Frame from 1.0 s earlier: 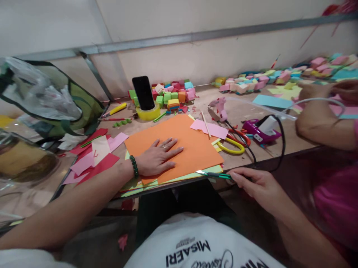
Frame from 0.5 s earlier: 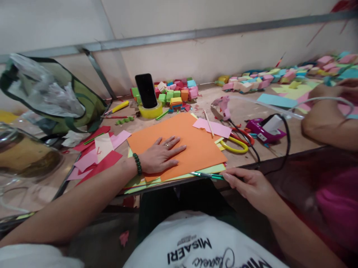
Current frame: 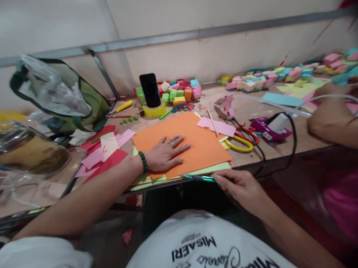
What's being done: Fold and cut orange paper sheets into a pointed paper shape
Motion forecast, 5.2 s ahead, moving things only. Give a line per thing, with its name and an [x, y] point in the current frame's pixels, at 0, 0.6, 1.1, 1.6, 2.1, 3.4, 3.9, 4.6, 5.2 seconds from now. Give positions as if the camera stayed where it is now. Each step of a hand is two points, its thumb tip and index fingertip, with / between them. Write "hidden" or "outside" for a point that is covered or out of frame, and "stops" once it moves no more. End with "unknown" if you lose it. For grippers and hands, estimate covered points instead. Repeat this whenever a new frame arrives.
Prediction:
green craft knife: [201, 178] [186, 186] [226, 124] [222, 129] stops
orange paper sheet: [183, 146] [183, 146] [183, 146] [183, 147] [185, 147] [193, 150] [186, 148] [184, 159] [179, 151]
left hand: [184, 160]/[190, 145] [184, 160]/[190, 145] [177, 161]/[180, 139] [161, 139]/[159, 128] [161, 137]/[159, 129] [182, 155]/[180, 162] [181, 155]/[177, 159] [184, 165]/[180, 169] [186, 138]/[184, 122]
right hand: [214, 176]/[213, 182] [201, 183]/[202, 193] [242, 134]/[235, 128] [219, 158]/[216, 145] [218, 172]/[215, 155] [216, 154]/[212, 151] [205, 148]/[212, 145] [191, 154]/[198, 149] [195, 145]/[211, 149]

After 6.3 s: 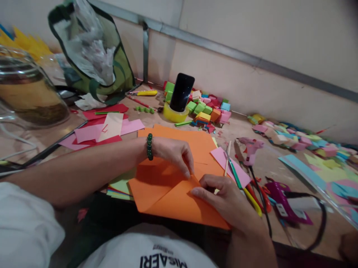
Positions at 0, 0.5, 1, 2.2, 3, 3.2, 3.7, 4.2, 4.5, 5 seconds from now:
orange paper sheet: [175, 195] [175, 195] [174, 194] [174, 191] [199, 179] [200, 177] [200, 176] [202, 178] stops
left hand: [190, 179]/[193, 178] [190, 180]/[192, 180] [192, 179]/[195, 180] [194, 178]/[192, 177] [207, 155]/[197, 157] [207, 157]/[197, 158] [207, 154]/[197, 155] [206, 159]/[200, 155] [208, 160]/[202, 158] [207, 159]/[201, 160]
right hand: [191, 189]/[204, 201] [191, 189]/[200, 200] [191, 186]/[198, 195] [193, 185]/[201, 196] [259, 168]/[261, 156] [264, 167]/[267, 159] [268, 169]/[259, 156] [251, 168]/[262, 155] [256, 170]/[269, 156] [257, 170]/[273, 158]

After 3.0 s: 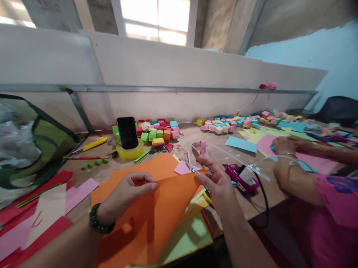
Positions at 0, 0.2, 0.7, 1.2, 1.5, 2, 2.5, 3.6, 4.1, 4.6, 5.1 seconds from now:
orange paper sheet: [159, 212] [160, 210] [160, 208] [164, 209] [166, 208] [166, 208] [166, 212] [168, 214] [173, 220] [174, 205] [179, 212]
left hand: [158, 184]/[154, 189] [158, 186]/[154, 190] [157, 184]/[153, 188] [159, 188]/[155, 186] [160, 188]/[158, 187] [160, 187]/[158, 190] [161, 189]/[158, 194] [162, 191]/[159, 192] [164, 191]/[161, 196] [161, 185]/[160, 187] [167, 191]/[166, 199]
right hand: [195, 173]/[198, 160] [199, 169]/[202, 160] [201, 170]/[199, 159] [193, 175]/[199, 158] [195, 175]/[202, 157] [196, 175]/[204, 157] [203, 172]/[211, 156] [202, 173]/[211, 156] [204, 171]/[215, 157] [190, 190]/[186, 171] [180, 184]/[182, 174]

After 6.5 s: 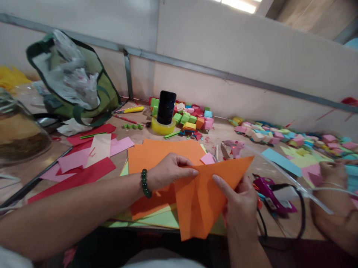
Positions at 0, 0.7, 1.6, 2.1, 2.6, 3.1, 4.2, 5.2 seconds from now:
orange paper sheet: [204, 194] [205, 194] [222, 181] [218, 186] [220, 186] [203, 180] [211, 186] [199, 196]
left hand: [201, 174]/[195, 176] [201, 172]/[197, 175] [193, 167]/[201, 169] unknown
right hand: [215, 175]/[227, 160] [220, 176]/[235, 161] [295, 179]/[306, 158] [302, 183]/[316, 157] [301, 185]/[317, 163] [285, 182]/[293, 162] [287, 188]/[315, 171] [251, 186]/[268, 161]

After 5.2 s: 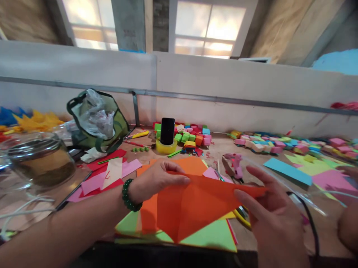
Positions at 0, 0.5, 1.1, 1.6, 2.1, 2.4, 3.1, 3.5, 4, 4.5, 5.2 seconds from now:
orange paper sheet: [195, 203] [201, 201] [194, 204] [191, 206] [188, 212] [188, 211] [187, 208] [177, 203] [164, 189] [164, 194] [165, 201]
left hand: [189, 181]/[183, 184] [177, 194]/[178, 195] unknown
right hand: [233, 189]/[245, 167] [252, 187]/[265, 171] [260, 197]/[273, 175] [284, 195]/[273, 173] [229, 190]/[238, 168] [229, 189]/[239, 168] [244, 189]/[252, 171] [234, 183]/[239, 165] [198, 174]/[198, 165] [193, 179]/[191, 168] [192, 179]/[194, 172]

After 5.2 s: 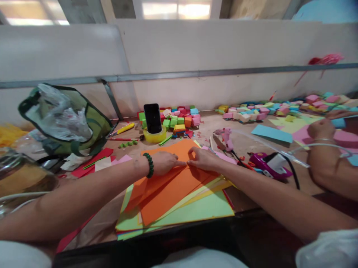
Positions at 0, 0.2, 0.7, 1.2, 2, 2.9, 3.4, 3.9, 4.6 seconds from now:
orange paper sheet: [165, 188] [166, 188] [172, 184] [164, 186] [165, 182] [158, 188] [162, 183] [164, 175] [163, 177]
left hand: [171, 165]/[185, 166] [177, 170]/[184, 168] [148, 212]/[159, 197] [128, 232]/[149, 210] [131, 197]/[132, 176] [156, 183]/[158, 176] [154, 174]/[151, 159] [159, 203]/[159, 191] [169, 225]/[158, 194]
right hand: [188, 162]/[190, 154] [189, 162]/[190, 154] [188, 161]/[190, 154] [169, 168]/[172, 157] [170, 176]/[172, 167] [175, 184]/[187, 176] [170, 166]/[178, 169] [173, 163]/[178, 166] [174, 164]/[172, 160]

